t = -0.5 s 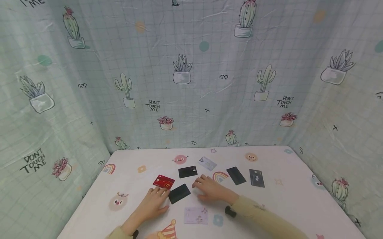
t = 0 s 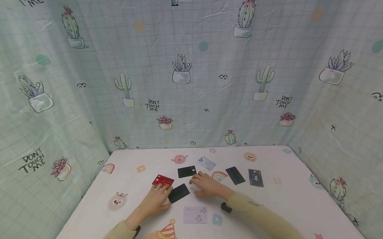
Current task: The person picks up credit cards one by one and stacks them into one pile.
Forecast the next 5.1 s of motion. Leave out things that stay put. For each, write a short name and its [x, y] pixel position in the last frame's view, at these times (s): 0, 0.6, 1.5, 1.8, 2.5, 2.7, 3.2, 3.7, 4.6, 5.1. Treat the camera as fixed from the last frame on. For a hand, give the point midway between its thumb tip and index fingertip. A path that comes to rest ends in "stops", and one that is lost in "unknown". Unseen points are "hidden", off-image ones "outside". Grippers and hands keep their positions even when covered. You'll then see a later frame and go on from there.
right hand: [190, 190] [187, 188] [183, 190] [182, 190] [182, 191] stops

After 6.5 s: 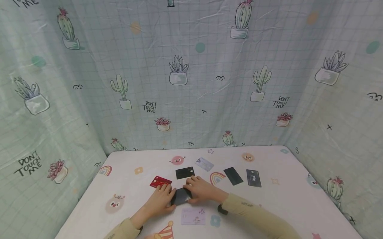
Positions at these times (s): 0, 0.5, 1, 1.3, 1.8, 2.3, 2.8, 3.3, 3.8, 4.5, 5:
plain black card: [181, 196] [183, 198] [185, 200] [187, 202] [190, 203] [193, 204] [195, 206] [196, 209] [195, 212] [195, 215] [194, 216]
left hand: [175, 199] [176, 201] [178, 203] [179, 204] [182, 207] [185, 208] [187, 210] [188, 213] [188, 216] [187, 219] [187, 219]
right hand: [184, 195] [186, 198] [188, 199] [191, 201] [194, 203] [197, 204] [200, 206] [202, 209] [201, 212] [200, 217] [200, 218]

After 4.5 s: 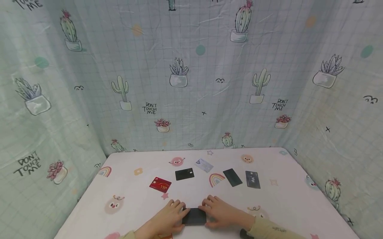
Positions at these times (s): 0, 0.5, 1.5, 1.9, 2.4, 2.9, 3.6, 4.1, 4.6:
right hand: [200, 218] [199, 219] [199, 219] [198, 219] [198, 219] [197, 219] [198, 219] [200, 216] [202, 209]

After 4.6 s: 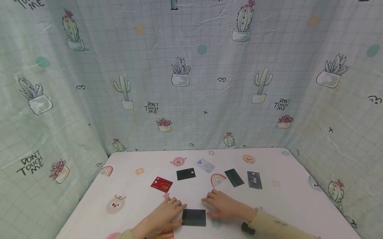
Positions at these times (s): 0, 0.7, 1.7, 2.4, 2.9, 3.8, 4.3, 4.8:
left hand: [184, 216] [180, 208] [164, 196] [158, 190] [156, 188] [158, 185] stops
right hand: [203, 209] [203, 200] [192, 192] [185, 192] [180, 191] [170, 189] [166, 188] [165, 188]

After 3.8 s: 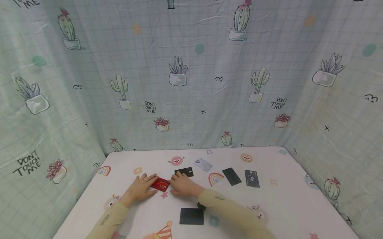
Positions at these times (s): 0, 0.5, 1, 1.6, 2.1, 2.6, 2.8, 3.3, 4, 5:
red VIP card: [160, 184] [160, 184] [160, 186] [161, 186] [161, 186] [161, 186] [161, 186] [162, 186] [164, 186] [166, 190]
left hand: [156, 184] [156, 184] [157, 185] [158, 186] [156, 187] [157, 188] [157, 187] [157, 186] [159, 187] [162, 192]

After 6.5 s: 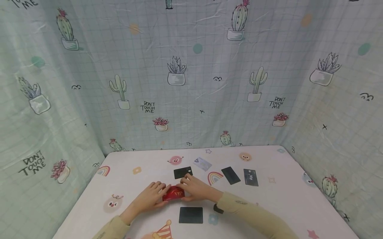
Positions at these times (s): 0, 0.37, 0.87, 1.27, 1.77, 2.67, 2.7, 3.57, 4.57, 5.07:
red VIP card: [174, 193] [176, 194] [179, 195] [182, 196] [184, 199] [187, 204] [187, 204] [190, 210] [191, 213] [191, 214]
left hand: [168, 195] [170, 196] [173, 198] [176, 199] [177, 202] [179, 208] [179, 208] [182, 213] [183, 217] [184, 218]
right hand: [177, 194] [180, 195] [183, 196] [186, 198] [187, 201] [192, 207] [192, 207] [194, 212] [195, 216] [195, 218]

